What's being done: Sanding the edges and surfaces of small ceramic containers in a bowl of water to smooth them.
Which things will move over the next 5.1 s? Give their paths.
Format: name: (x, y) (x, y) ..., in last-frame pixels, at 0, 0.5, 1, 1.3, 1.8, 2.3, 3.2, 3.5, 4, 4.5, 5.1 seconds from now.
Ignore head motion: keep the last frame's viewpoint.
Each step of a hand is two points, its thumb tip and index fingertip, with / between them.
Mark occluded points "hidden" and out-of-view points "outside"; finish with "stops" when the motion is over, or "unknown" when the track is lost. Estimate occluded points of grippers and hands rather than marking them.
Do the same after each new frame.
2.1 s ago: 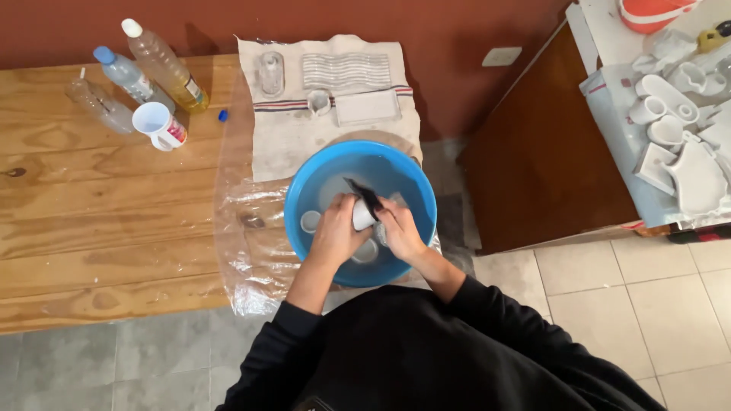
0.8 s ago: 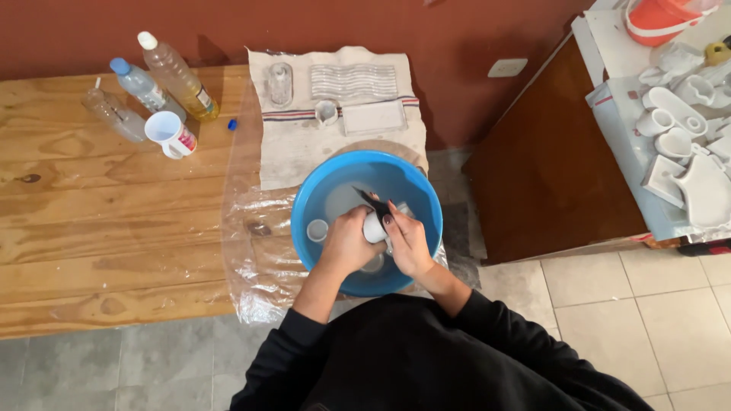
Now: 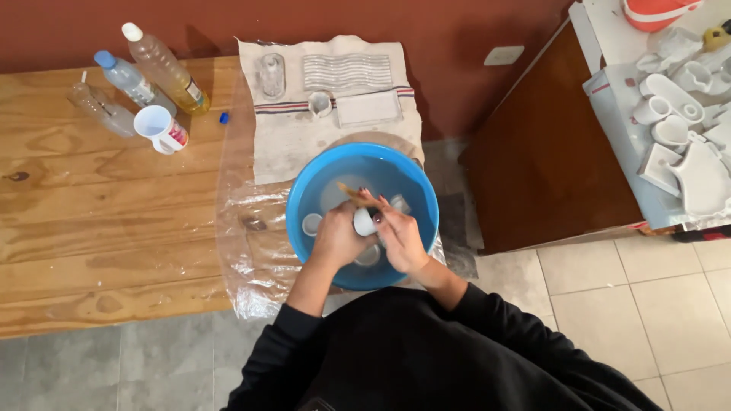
black and yellow sandpaper: (359, 198) (368, 205) (366, 206) (375, 196) (368, 206) (358, 203) (348, 201) (372, 214) (373, 205) (367, 200) (371, 207)
left hand: (383, 232)/(370, 209) (378, 237)/(368, 211) (378, 238)/(370, 212) (374, 236)/(363, 200) (376, 228)/(362, 208) (374, 230)/(365, 212) (368, 225)/(364, 210) (364, 220)/(353, 201) (370, 226)/(360, 205) stops

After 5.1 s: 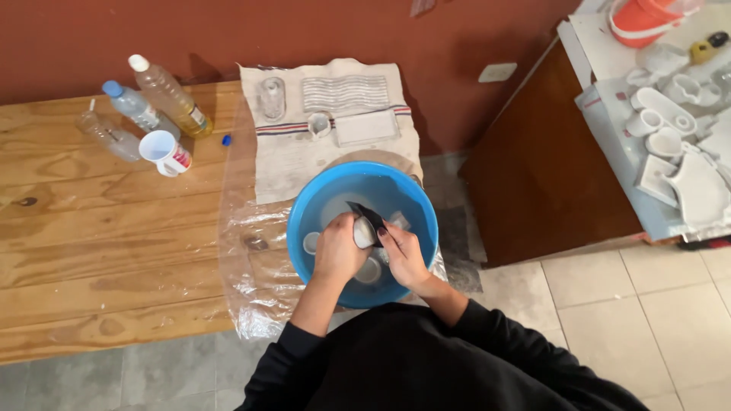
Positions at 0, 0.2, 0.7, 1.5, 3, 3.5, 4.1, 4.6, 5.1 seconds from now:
black and yellow sandpaper: (369, 218) (367, 218) (362, 220) (368, 216) (382, 209) (378, 221) (377, 222) (365, 221) (361, 219)
right hand: (381, 233)/(371, 220) (379, 231)/(368, 218) (376, 233)/(365, 216) (382, 232)/(373, 219) (401, 214)/(390, 207) (386, 225)/(371, 208) (391, 231)/(374, 217) (385, 239)/(361, 218) (381, 233)/(359, 215)

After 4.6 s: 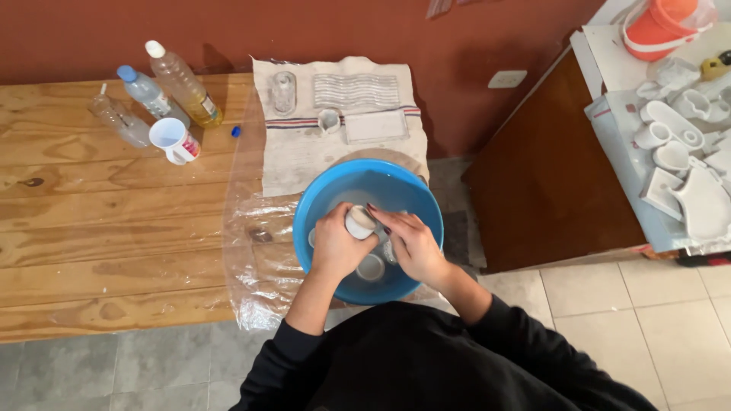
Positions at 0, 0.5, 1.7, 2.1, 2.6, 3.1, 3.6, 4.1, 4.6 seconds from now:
small white ceramic cup: (360, 223) (362, 225) (344, 229) (347, 231) (349, 230) (358, 231) (368, 231) stops
black and yellow sandpaper: (376, 216) (372, 214) (364, 202) (362, 201) (370, 205) (384, 207) (379, 202) (381, 200) (386, 202)
left hand: (377, 232)/(360, 215) (378, 235)/(361, 217) (360, 240)/(350, 218) (361, 243)/(349, 225) (363, 242)/(352, 219) (374, 240)/(362, 219) (382, 237)/(368, 216) stops
right hand: (394, 236)/(373, 213) (391, 230)/(371, 210) (379, 229)/(350, 214) (372, 229)/(342, 213) (377, 228)/(350, 211) (390, 230)/(366, 214) (391, 227)/(368, 210) stops

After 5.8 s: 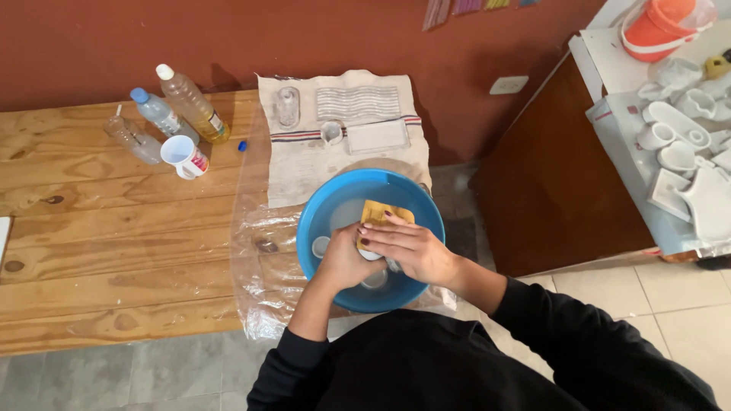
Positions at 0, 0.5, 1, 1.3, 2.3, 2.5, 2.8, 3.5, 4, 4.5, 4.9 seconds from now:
small white ceramic cup: (369, 248) (369, 230) (368, 240) (367, 245) (372, 249) (372, 249) (376, 246) (376, 243) (370, 241) (370, 234) (370, 242)
black and yellow sandpaper: (383, 220) (390, 203) (379, 211) (382, 213) (380, 216) (380, 215) (388, 225) (385, 221) (381, 222) (400, 211) (381, 215)
left hand: (387, 257)/(377, 232) (379, 251)/(368, 215) (381, 252)/(371, 228) (381, 254)/(374, 228) (380, 266)/(376, 238) (380, 266)/(376, 240) (382, 261)/(379, 235) (380, 256)/(369, 231) (378, 255)/(368, 231) (377, 250)/(369, 217) (379, 253)/(370, 223)
right hand: (397, 244)/(369, 238) (411, 219)/(387, 204) (393, 234)/(370, 224) (393, 241)/(369, 232) (397, 245)/(368, 237) (395, 245)/(371, 237) (396, 242)/(374, 224) (395, 241)/(374, 223) (393, 244)/(371, 226) (409, 225)/(391, 203) (392, 239)/(370, 223)

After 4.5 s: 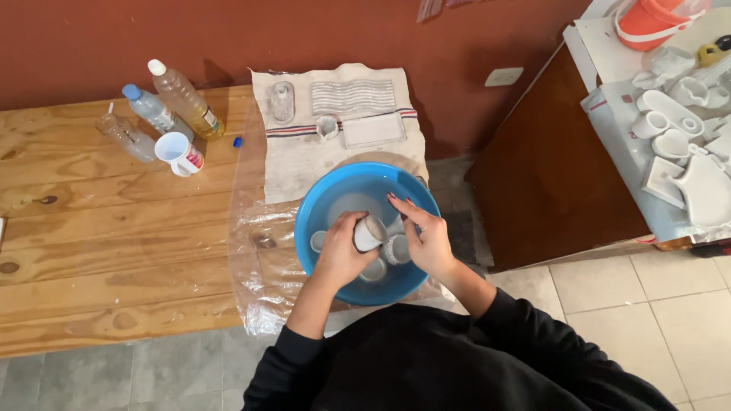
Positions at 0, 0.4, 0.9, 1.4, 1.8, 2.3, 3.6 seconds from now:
black and yellow sandpaper: (399, 209) (379, 213) (377, 215) (374, 218) (385, 223) stops
left hand: (376, 249)/(367, 216) (378, 251)/(368, 222) (380, 254)/(370, 227) (383, 257)/(372, 234) (385, 248)/(376, 219) (387, 252)/(377, 218) (381, 242)/(369, 221)
right hand: (407, 223)/(389, 202) (391, 238)/(369, 221) (391, 242)/(370, 229) (392, 244)/(370, 235) (396, 233)/(390, 202) (394, 232)/(391, 195) (392, 228)/(391, 194)

